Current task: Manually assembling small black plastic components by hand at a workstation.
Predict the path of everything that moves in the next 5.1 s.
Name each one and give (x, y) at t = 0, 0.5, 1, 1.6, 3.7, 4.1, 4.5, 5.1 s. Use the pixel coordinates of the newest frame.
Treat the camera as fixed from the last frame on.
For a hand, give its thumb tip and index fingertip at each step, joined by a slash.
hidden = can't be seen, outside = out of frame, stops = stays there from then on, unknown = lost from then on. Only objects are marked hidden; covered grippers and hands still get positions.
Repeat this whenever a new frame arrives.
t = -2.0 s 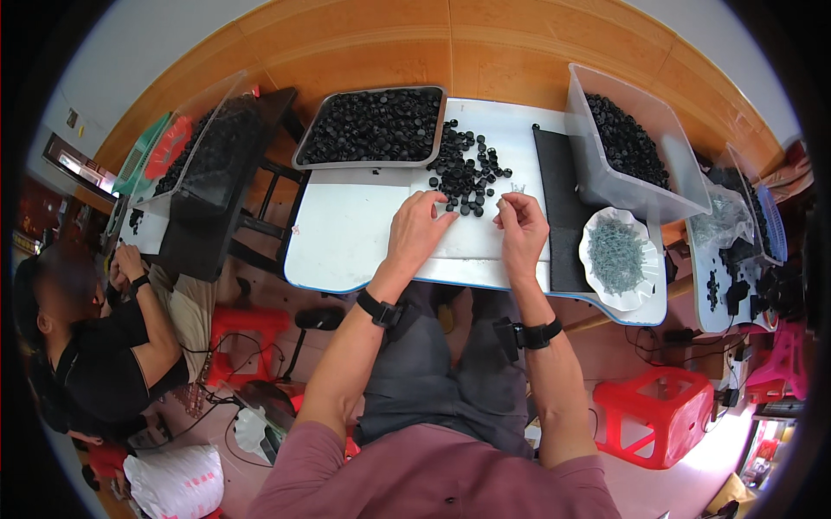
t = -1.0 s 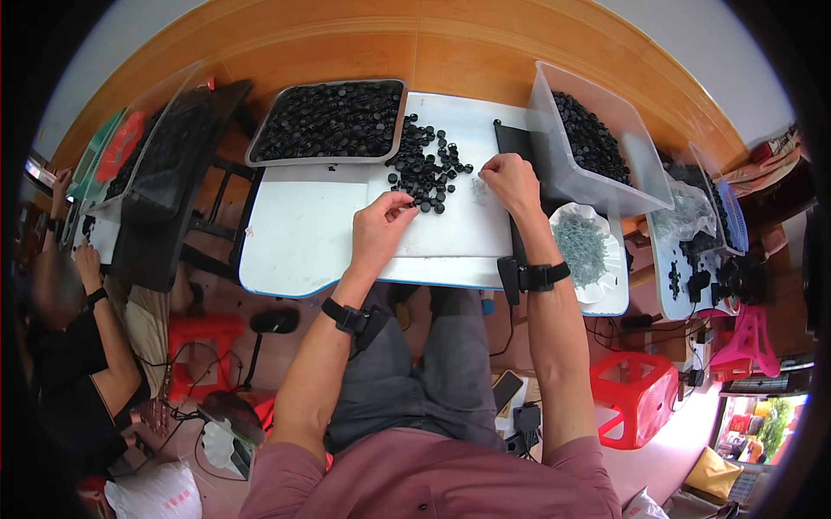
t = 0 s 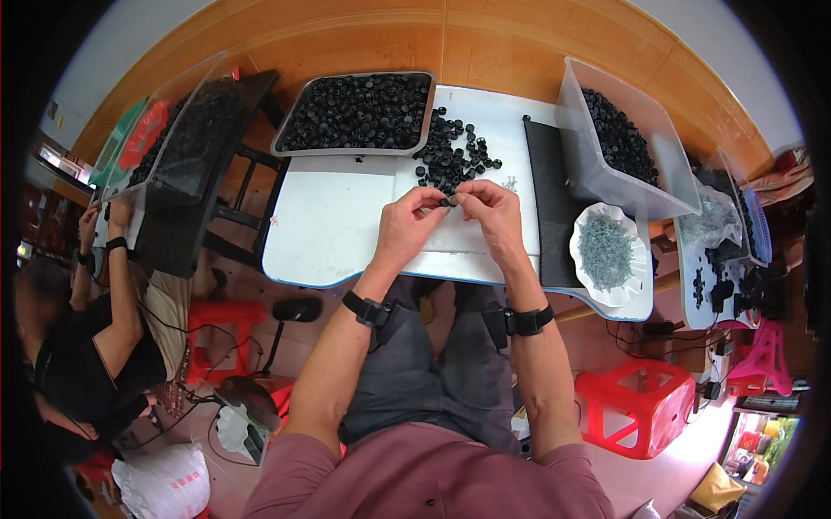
small black plastic cap: (445, 202) (444, 203) (442, 205) (442, 203) (447, 208) (474, 197) (473, 193) (459, 206)
small black plastic cap: hidden hidden hidden hidden hidden hidden (418, 183) (447, 209)
left hand: (445, 210)/(441, 197) (445, 211)/(441, 199) (444, 211)/(440, 199) (442, 210)/(438, 198) (440, 213)/(440, 204) (435, 205)/(433, 187) (419, 190)/(411, 173) (449, 217)/(447, 198)
right hand: (460, 194)/(457, 191) (453, 200)/(450, 199) (449, 205)/(446, 201) (454, 205)/(449, 196) (449, 215)/(451, 204) (473, 203)/(476, 194) (475, 201)/(479, 191) (463, 212)/(465, 200)

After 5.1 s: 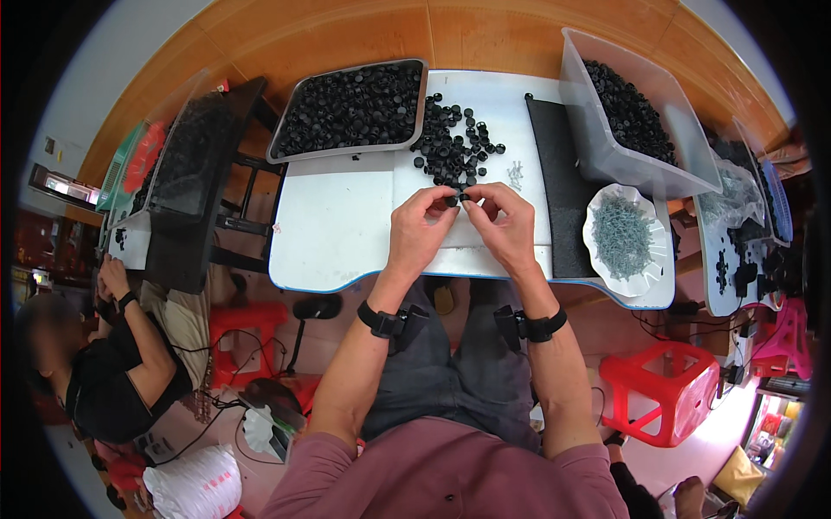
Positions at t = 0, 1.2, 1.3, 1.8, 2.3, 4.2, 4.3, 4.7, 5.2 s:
right hand: (468, 204)/(469, 191) (466, 204)/(460, 192) (467, 201)/(463, 192) (463, 198)/(461, 195) (462, 199)/(461, 195) (466, 202)/(460, 200) (466, 202)/(459, 199) (476, 195)/(466, 191) (495, 186)/(487, 177)

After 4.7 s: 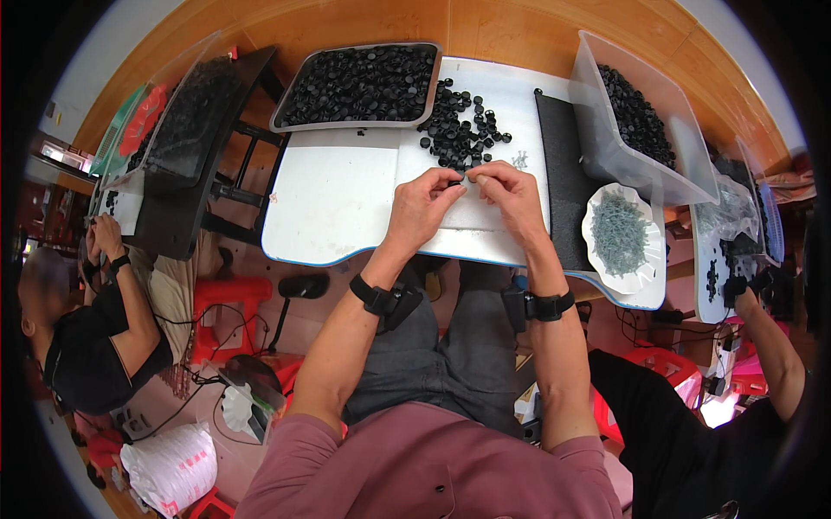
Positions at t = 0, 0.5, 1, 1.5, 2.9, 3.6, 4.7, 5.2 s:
small black plastic cap: hidden hidden hidden (443, 160) (450, 167) (451, 175) stops
left hand: (462, 189)/(457, 178) (462, 191)/(459, 182) (433, 157)/(430, 147) (440, 166)/(440, 154) (449, 175)/(453, 160) (451, 181)/(454, 172) (453, 186)/(459, 172) (458, 185)/(456, 173)
right hand: (480, 180)/(470, 175) (498, 173)/(491, 163) (501, 168)/(494, 159) (522, 163)/(522, 157) (530, 179)/(530, 172) (527, 177)/(527, 169) (530, 175)/(528, 173) (526, 168)/(524, 161)

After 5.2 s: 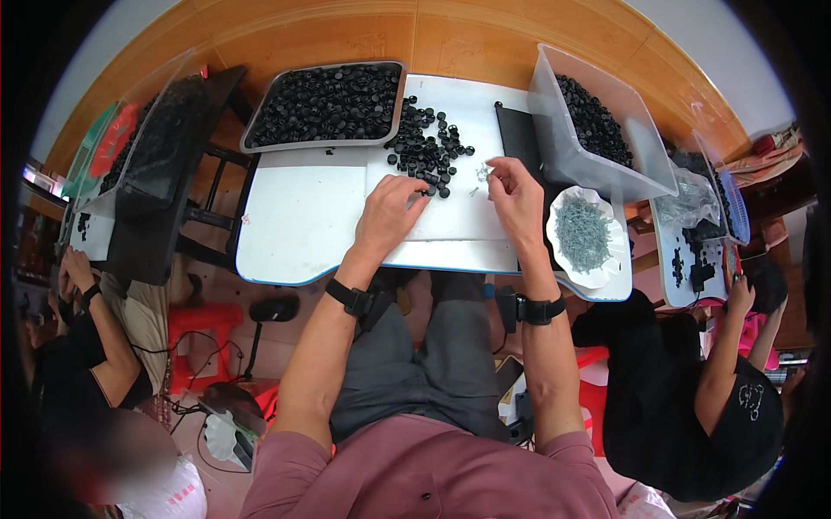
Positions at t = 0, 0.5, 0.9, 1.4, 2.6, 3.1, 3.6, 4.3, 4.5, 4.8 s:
small black plastic cap: (423, 192) (434, 193) (431, 194) (434, 192) (430, 192) (434, 194) (448, 193) stops
tiny metal spring: (487, 165) (439, 186) (435, 189) (435, 190) hidden hidden hidden hidden hidden hidden
right hand: (490, 179)/(487, 173) (445, 192)/(441, 185) (441, 193)/(438, 187) (441, 198)/(438, 189) (434, 202)/(441, 193) (434, 204)/(441, 195) (448, 202)/(450, 190) (457, 195)/(461, 185) stops

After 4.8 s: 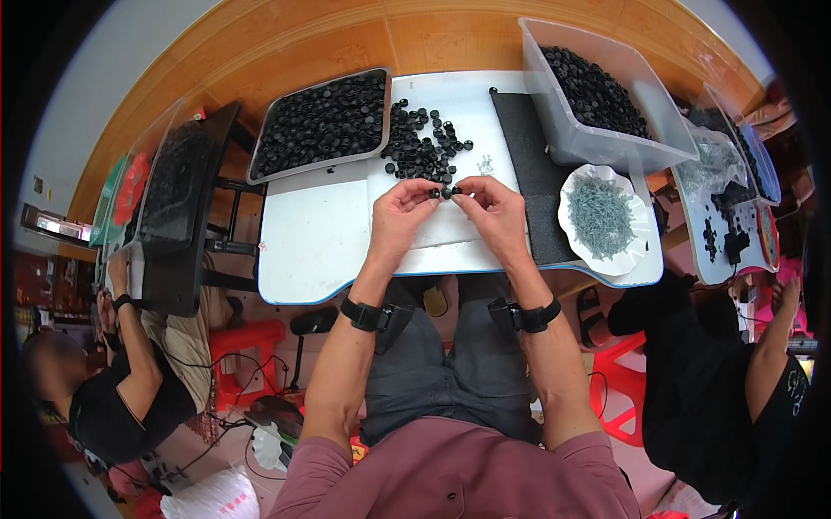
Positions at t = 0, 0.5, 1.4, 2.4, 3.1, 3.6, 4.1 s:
small black plastic cap: (456, 191) (448, 194) (442, 197) stops
right hand: (456, 197)/(459, 186) (450, 203)/(451, 190) (447, 203)/(447, 192) (449, 196)/(447, 193) (448, 197)/(447, 196) (447, 197)/(444, 195) (469, 178)/(462, 176)

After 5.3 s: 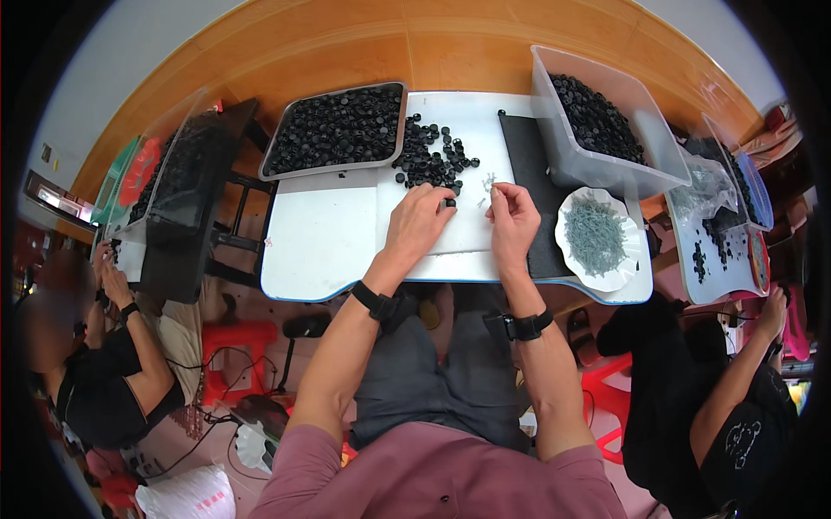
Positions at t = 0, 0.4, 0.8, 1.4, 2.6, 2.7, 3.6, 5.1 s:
small black plastic cap: (451, 202) (441, 195) (446, 202) (445, 200) (434, 196) (436, 197) hidden (442, 202)
small black plastic cap: (448, 202) (437, 195) (444, 202) (442, 200) (432, 197) (434, 197) hidden (440, 202)
left hand: (452, 210)/(449, 195) (438, 204)/(437, 191) (442, 209)/(442, 196) (438, 206)/(437, 197) stops
right hand: (492, 189)/(491, 187) (464, 198)/(463, 193) (451, 209)/(453, 196) (451, 206)/(453, 194) (499, 184)/(498, 183) (499, 183)/(498, 181) (455, 199)/(454, 193) (450, 208)/(448, 198)

